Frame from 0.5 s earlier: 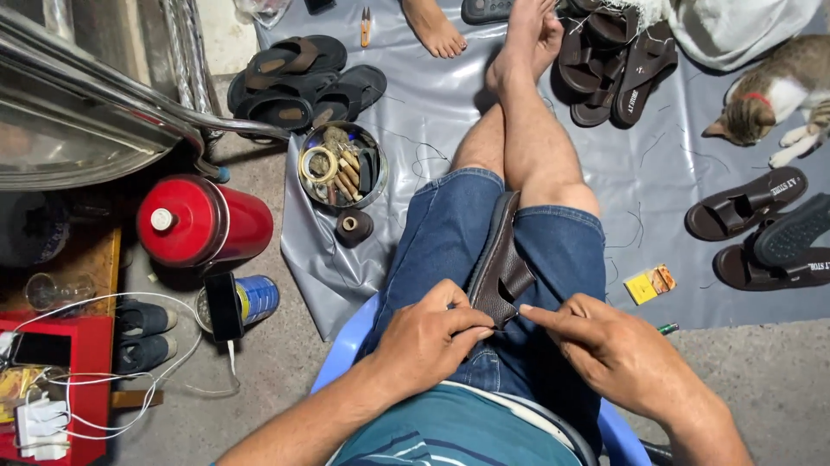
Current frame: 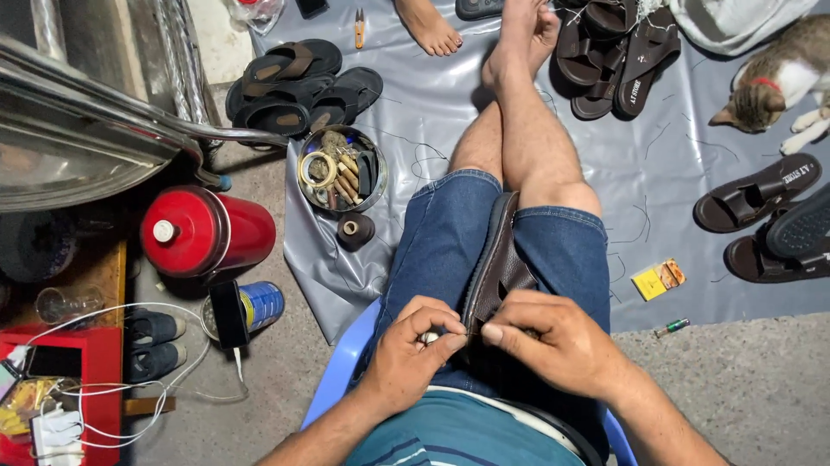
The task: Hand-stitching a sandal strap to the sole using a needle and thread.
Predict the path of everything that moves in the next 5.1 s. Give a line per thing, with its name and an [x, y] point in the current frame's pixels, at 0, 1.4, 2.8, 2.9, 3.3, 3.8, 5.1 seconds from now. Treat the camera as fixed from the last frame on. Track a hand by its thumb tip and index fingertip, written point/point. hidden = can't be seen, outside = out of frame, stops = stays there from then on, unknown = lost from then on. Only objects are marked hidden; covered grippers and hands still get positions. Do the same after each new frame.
stitching awl with pale handle: [432, 338] hidden [434, 364] [424, 362] [433, 343] [427, 335] [441, 339]
black stitching thread: [475, 335] hidden [578, 303] [579, 303] [571, 299] [571, 296] [493, 327]
left hand: [461, 337]/[461, 331] [438, 336]/[455, 310] [465, 353]/[460, 329] [459, 354]/[457, 331] [423, 348]/[430, 346] [445, 340]/[462, 311] [470, 331]/[475, 323]
right hand: [487, 328]/[505, 345] [486, 314]/[482, 309] [483, 335]/[473, 315] [484, 337]/[474, 314] [491, 343]/[468, 319] [491, 350]/[465, 320] [505, 332]/[520, 349]

